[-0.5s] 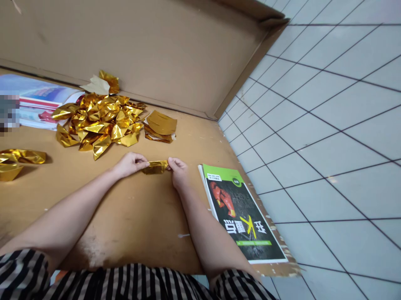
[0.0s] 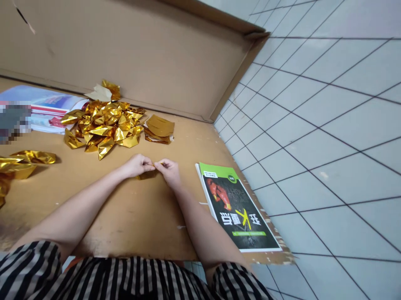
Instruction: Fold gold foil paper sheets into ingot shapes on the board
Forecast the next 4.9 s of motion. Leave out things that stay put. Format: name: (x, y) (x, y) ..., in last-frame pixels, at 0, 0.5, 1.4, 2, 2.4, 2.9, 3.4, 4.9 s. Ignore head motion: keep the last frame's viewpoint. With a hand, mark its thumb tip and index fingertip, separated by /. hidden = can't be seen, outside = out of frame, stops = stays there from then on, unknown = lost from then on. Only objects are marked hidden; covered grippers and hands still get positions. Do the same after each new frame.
gold foil paper piece: (149, 172) (152, 162) (156, 150) (154, 152) (155, 154) (154, 155) (153, 154) (148, 141)
left hand: (155, 168)/(147, 172) (145, 160)/(141, 163) (143, 151)/(145, 149) (144, 151)/(143, 151) (144, 151)/(144, 153) (144, 152)/(143, 154) (144, 151)/(143, 154) (138, 140)/(136, 142)
right hand: (153, 162)/(156, 168) (162, 152)/(166, 159) (167, 151)/(167, 152) (162, 156)/(163, 153) (164, 156)/(162, 153) (163, 155)/(159, 152) (162, 153)/(159, 151) (165, 149)/(162, 152)

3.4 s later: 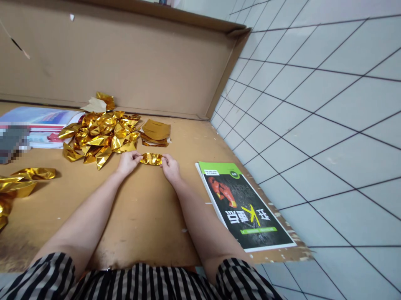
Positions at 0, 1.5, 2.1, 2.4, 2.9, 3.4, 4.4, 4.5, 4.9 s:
gold foil paper piece: (151, 159) (144, 146) (131, 122) hidden hidden hidden hidden hidden hidden
gold foil sheet with pale backing: (155, 129) (155, 129) (155, 129) (155, 129) (157, 129) (155, 135) (148, 162) stops
left hand: (141, 157)/(141, 159) (134, 147)/(133, 149) (126, 126)/(127, 123) (147, 138)/(153, 138) (146, 136)/(148, 140) (152, 138)/(146, 136) (140, 162)/(137, 159) (139, 162)/(137, 159) (136, 161)/(133, 156)
right hand: (160, 157)/(157, 155) (162, 152)/(160, 155) (162, 152)/(159, 156) (162, 154)/(160, 155) (162, 153)/(159, 156) (171, 149)/(173, 148) (158, 160)/(157, 159) stops

